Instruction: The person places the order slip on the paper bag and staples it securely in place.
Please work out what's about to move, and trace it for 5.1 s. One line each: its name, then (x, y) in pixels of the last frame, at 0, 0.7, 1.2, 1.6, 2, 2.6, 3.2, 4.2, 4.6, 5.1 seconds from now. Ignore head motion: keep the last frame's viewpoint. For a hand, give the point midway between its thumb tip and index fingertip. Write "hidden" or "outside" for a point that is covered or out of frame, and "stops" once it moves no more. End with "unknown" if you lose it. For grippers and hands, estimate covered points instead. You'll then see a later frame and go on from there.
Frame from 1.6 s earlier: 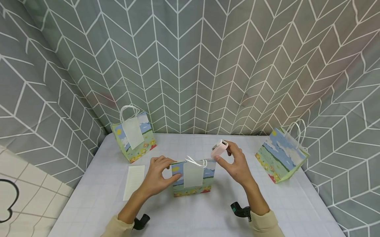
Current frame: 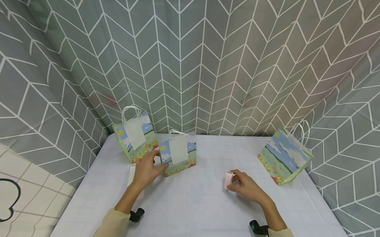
landscape-print paper bag with stapled slip: (179, 155) (168, 144) (167, 141) stops
landscape-print paper bag: (285, 157) (285, 157) (285, 157) (285, 157) (285, 157) (285, 157) (285, 157) (284, 156) (282, 155) (277, 152)
white order slip: (132, 178) (132, 178) (132, 178) (132, 178) (132, 178) (132, 178) (132, 178) (139, 186) stops
left hand: (163, 160) (153, 151) (152, 148) (151, 148) (149, 149) (143, 162) (138, 175) (135, 175) (135, 171) (136, 171)
right hand: (226, 181) (231, 180) (234, 178) (233, 178) (239, 173) (284, 169) (305, 169) (299, 169) (297, 167) (294, 163)

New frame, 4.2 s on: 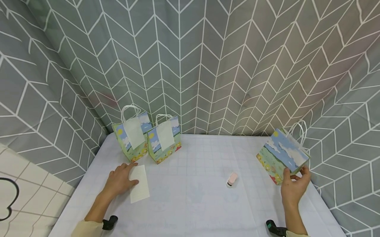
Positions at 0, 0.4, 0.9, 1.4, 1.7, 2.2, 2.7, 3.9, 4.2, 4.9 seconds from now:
landscape-print paper bag: (283, 156) (281, 154) (276, 152) (268, 150) (261, 149) (253, 147) (240, 147) (212, 152) (207, 153) (200, 156)
white order slip: (140, 184) (140, 183) (141, 183) (143, 183) (145, 184) (149, 184) (155, 184) (176, 177) (182, 172) (194, 169)
left hand: (134, 175) (135, 171) (136, 171) (139, 172) (144, 173) (151, 174) (158, 172) (177, 167) (180, 166) (186, 166)
right hand: (298, 168) (295, 166) (292, 162) (284, 159) (278, 156) (270, 153) (256, 151) (225, 154) (221, 155) (213, 158)

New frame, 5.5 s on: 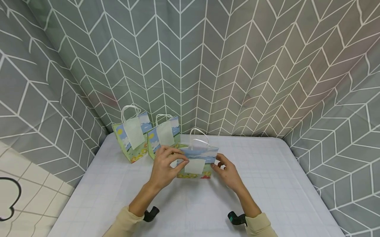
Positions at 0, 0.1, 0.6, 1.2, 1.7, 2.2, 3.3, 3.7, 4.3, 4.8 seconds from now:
left hand: (186, 163) (186, 162) (185, 159) (184, 158) (184, 155) stops
right hand: (211, 161) (210, 161) (207, 164) (207, 164) (207, 165) (207, 165) (207, 166) (207, 167) (207, 167) (223, 161)

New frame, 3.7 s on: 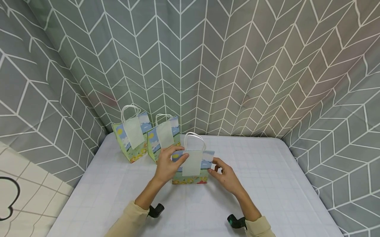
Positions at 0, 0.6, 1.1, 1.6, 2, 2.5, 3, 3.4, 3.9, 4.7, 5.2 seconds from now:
small pink stapler: hidden hidden (231, 181) (231, 181) (231, 180) (232, 179) (231, 179) (230, 180) (228, 179) (223, 162) (225, 148)
right hand: (207, 167) (207, 167) (222, 161) (232, 176) (231, 178) (230, 178) (228, 179) (227, 180) (224, 179) (221, 161) (223, 147)

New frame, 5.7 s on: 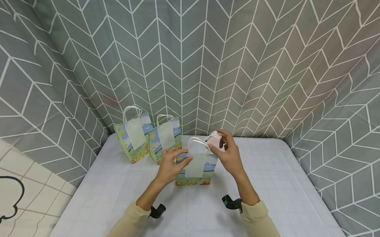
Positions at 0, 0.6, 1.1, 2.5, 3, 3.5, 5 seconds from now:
small pink stapler: (214, 140) (199, 149) (198, 152) stops
right hand: (212, 140) (196, 149) (194, 153) stops

